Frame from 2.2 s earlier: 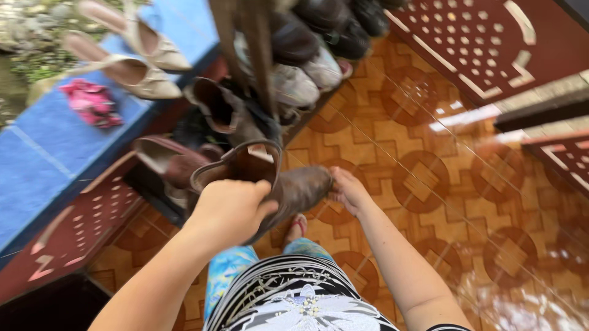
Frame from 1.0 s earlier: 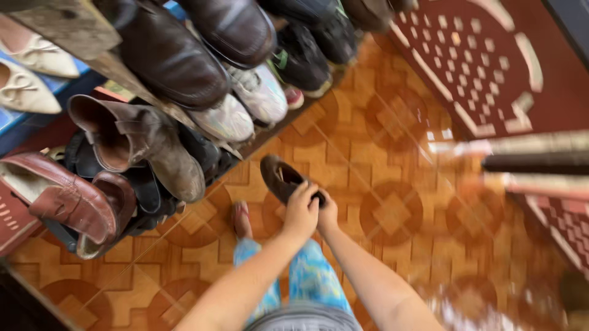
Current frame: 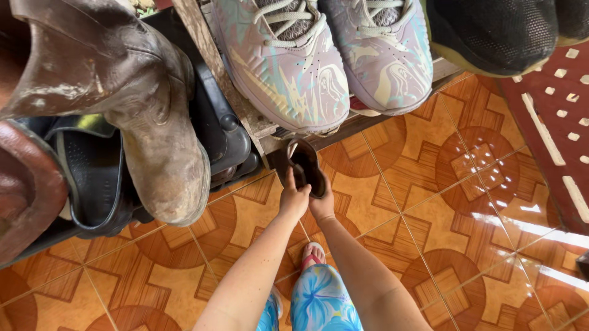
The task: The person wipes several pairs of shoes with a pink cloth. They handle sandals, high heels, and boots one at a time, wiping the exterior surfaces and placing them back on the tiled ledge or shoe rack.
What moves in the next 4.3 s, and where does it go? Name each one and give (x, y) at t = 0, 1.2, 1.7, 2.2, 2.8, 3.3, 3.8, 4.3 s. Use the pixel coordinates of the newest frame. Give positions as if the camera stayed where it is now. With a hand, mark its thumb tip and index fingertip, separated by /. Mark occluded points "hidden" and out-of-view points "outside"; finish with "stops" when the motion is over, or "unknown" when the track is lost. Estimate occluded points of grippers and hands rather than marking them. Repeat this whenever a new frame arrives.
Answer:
dark brown leather boot: (301, 165) (295, 172) (253, 192) stops
dusty brown leather boot: (124, 92) (124, 92) (124, 92) (124, 92) (124, 92) (124, 92) (116, 126) (104, 124)
pink cloth: outside outside outside outside outside outside outside (102, 307)
left hand: (308, 185)/(288, 167) (292, 198)/(285, 190) (231, 269)/(233, 258) (31, 266)/(33, 244) outside outside (24, 95)/(51, 91) (66, 101)/(71, 103)
right hand: (303, 189)/(318, 169) (310, 190)/(316, 181) (263, 254)/(270, 240) (12, 260)/(17, 220) outside outside (44, 186)/(81, 147) (154, 278)/(184, 242)

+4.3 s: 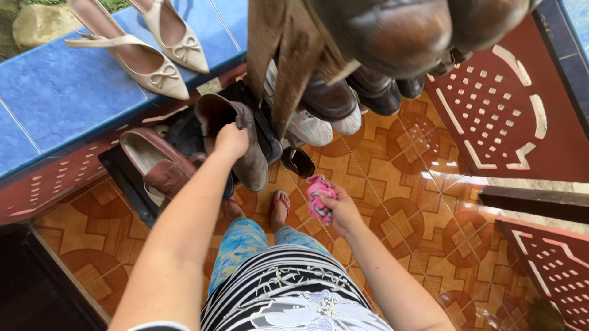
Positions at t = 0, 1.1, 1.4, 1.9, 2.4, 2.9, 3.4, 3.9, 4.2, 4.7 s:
dusty brown leather boot: (235, 138) (192, 176) (200, 175) (202, 164) (180, 179) (162, 184) (146, 179) (138, 191) (153, 206) (243, 230)
pink cloth: (320, 198) (145, 216) (180, 235) (100, 208) (160, 170) (245, 220) (218, 211) (139, 202) (176, 227) (259, 273)
left hand: (245, 128)/(240, 128) (184, 224)/(181, 204) (167, 215)/(180, 202) (146, 208)/(170, 193) (134, 210)/(164, 194) (94, 221)/(135, 206) (147, 218)/(149, 207) (103, 197)/(121, 190) (94, 206)/(120, 201) (226, 242)/(239, 241)
right hand: (320, 194)/(321, 180) (186, 216)/(158, 201) (214, 238)/(189, 235) (164, 199)/(131, 196) (202, 184)/(177, 171) (251, 219)/(254, 198) (226, 200)/(232, 186) (166, 208)/(155, 185) (200, 231)/(192, 228) (254, 273)/(260, 251)

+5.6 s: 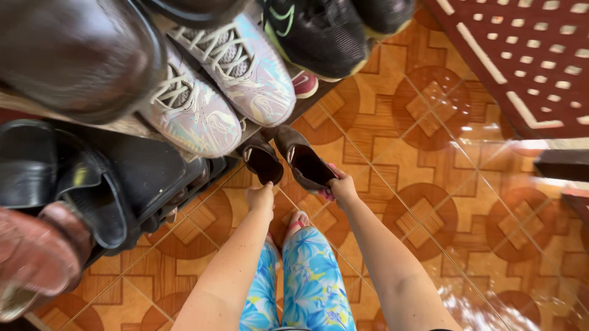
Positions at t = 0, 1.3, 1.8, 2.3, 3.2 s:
dark brown leather boot: (261, 160) (263, 173) (259, 175) (232, 208) (232, 208)
dusty brown leather boot: (304, 161) (293, 152) (293, 151) (266, 184) (266, 184)
pink cloth: (330, 184) (323, 149) (287, 148) (262, 244) (198, 241)
reddish-brown loafer: (35, 250) (35, 250) (35, 250) (35, 250) (94, 234)
left hand: (272, 180)/(265, 188) (267, 185)/(258, 179) (261, 189)/(244, 186) (248, 232)/(258, 227) (115, 247)/(100, 237)
right hand: (328, 182)/(328, 164) (309, 149)/(316, 143) (266, 177)/(284, 151) (257, 264)/(257, 228) (197, 244)/(196, 229)

